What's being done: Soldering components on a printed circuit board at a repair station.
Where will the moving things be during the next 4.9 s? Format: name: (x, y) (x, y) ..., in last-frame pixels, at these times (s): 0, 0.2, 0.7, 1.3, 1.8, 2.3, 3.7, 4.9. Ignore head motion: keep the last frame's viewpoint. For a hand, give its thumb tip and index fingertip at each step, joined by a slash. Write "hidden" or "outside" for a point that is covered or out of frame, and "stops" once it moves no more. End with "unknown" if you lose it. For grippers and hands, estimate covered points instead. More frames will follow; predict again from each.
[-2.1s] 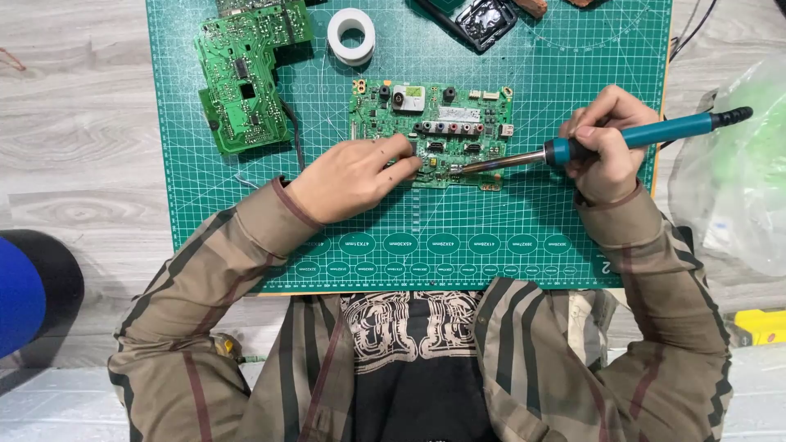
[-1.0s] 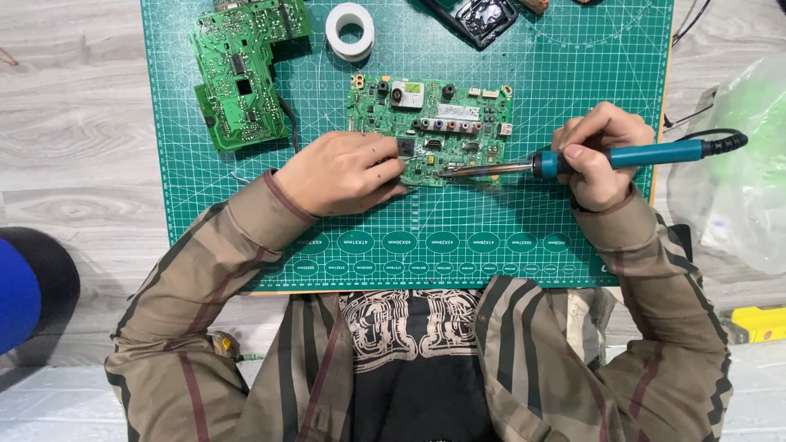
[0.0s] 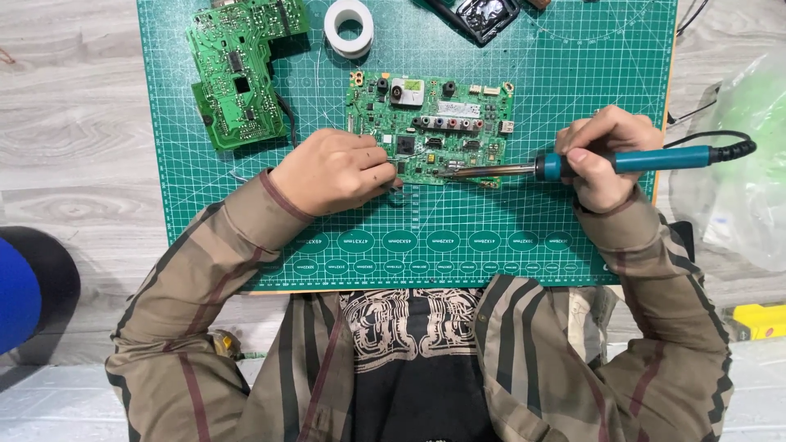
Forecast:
teal soldering iron: (582, 165) (581, 165) (614, 163) (594, 189) (606, 186) (587, 200) (576, 192) (578, 186)
left hand: (401, 174)/(369, 178) (404, 174)/(373, 175) (409, 173)/(404, 151) (420, 127)/(432, 137) (397, 105)/(416, 117) (453, 122)/(447, 142) (452, 126)/(446, 146) (459, 124)/(442, 147)
right hand: (571, 145)/(574, 150) (571, 144)/(573, 151) (620, 147)/(614, 154) (601, 175)/(595, 177) (614, 171)/(607, 176) (588, 191)/(586, 189) (576, 188)/(573, 179) (576, 180)/(574, 175)

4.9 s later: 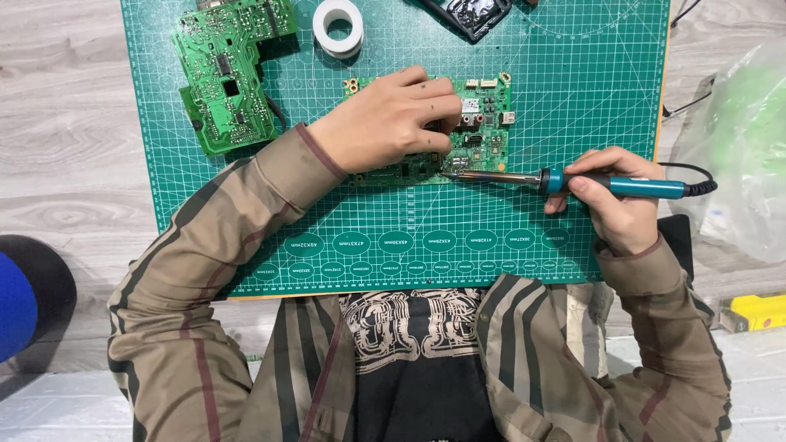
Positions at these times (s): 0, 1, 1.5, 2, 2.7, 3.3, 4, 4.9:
left hand: (451, 124)/(434, 147) (447, 123)/(435, 146) (436, 132)/(437, 143) (445, 127)/(436, 145) (449, 128)/(435, 144) (449, 125)/(433, 140) (452, 131)/(440, 139) (450, 134)/(444, 140)

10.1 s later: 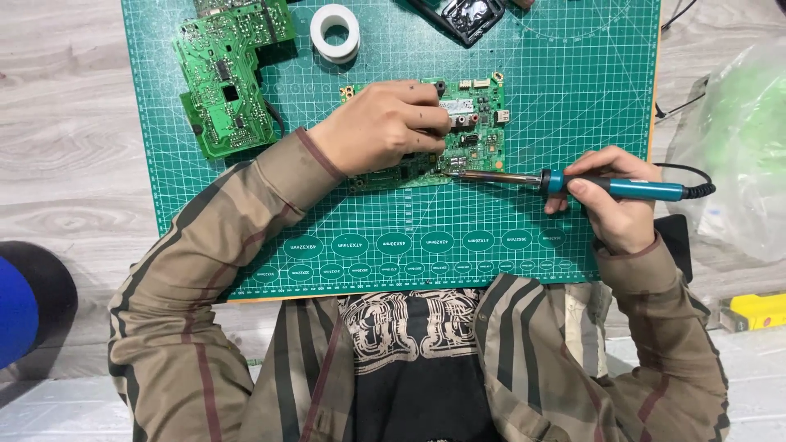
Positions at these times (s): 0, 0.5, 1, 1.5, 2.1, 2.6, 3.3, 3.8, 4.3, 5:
teal soldering iron: (572, 184) (570, 183) (569, 183) (568, 184) (612, 179) (570, 222) (561, 230) (562, 229) (584, 229) (615, 220)
left hand: (443, 131)/(438, 146) (439, 134)/(439, 146) (442, 135)/(439, 145) (441, 133)/(436, 145) (397, 106)/(412, 127) (379, 137)/(393, 145) (406, 145)/(420, 144) (405, 144)/(418, 143) (403, 144)/(416, 143) (353, 116)/(373, 98)
right hand: (570, 179)/(569, 172) (567, 180)/(567, 173) (569, 180)/(565, 173) (566, 180)/(565, 174) (624, 171)/(618, 169) (571, 220)/(574, 206) (557, 227)/(556, 219) (560, 226)/(557, 217) (587, 221)/(584, 214) (631, 209)/(634, 208)

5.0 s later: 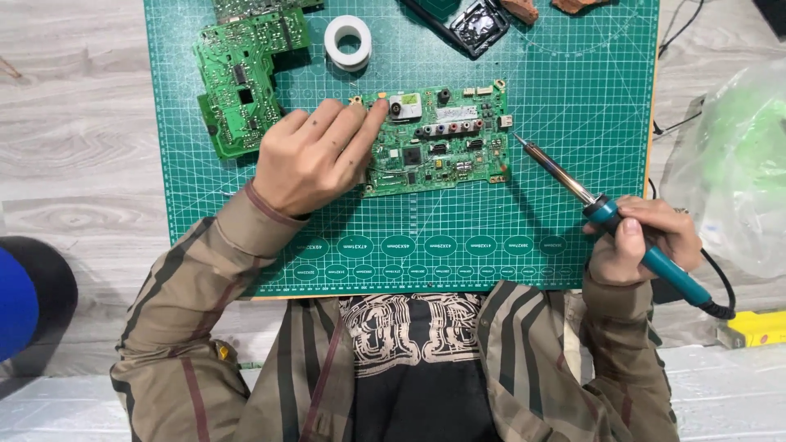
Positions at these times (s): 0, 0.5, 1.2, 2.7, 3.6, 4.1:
teal soldering iron: (614, 226) (613, 225) (611, 225) (476, 228) (440, 223) (438, 224)
left hand: (364, 119)/(384, 102) (352, 143)/(341, 137) (354, 107)/(359, 112) (346, 133)/(352, 130) stops
right hand: (630, 216)/(632, 215) (627, 219)/(632, 217) (623, 217)/(629, 214) (472, 244)/(465, 239) (444, 233)/(434, 236) (440, 235)/(431, 237)

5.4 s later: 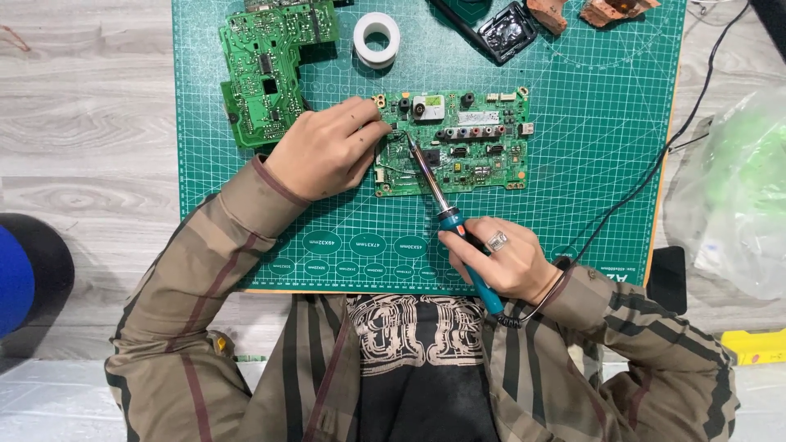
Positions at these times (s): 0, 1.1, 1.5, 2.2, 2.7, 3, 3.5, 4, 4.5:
teal soldering iron: (454, 227) (456, 228) (455, 228) (626, 190) (615, 180) (605, 182) (598, 184) stops
left hand: (378, 130)/(379, 133) (377, 130)/(380, 131) (378, 130)/(382, 133) (362, 98)/(372, 88) (361, 111)/(367, 102) (358, 120)/(360, 111) (359, 114)/(356, 109) (357, 109)/(360, 99) (361, 111)/(361, 101)
right hand: (455, 241)/(448, 240) (458, 240)/(452, 240) (457, 240)/(451, 240) (600, 224)/(612, 204) (586, 194)/(589, 192) (582, 196)/(584, 198) (578, 199)/(578, 197) stops

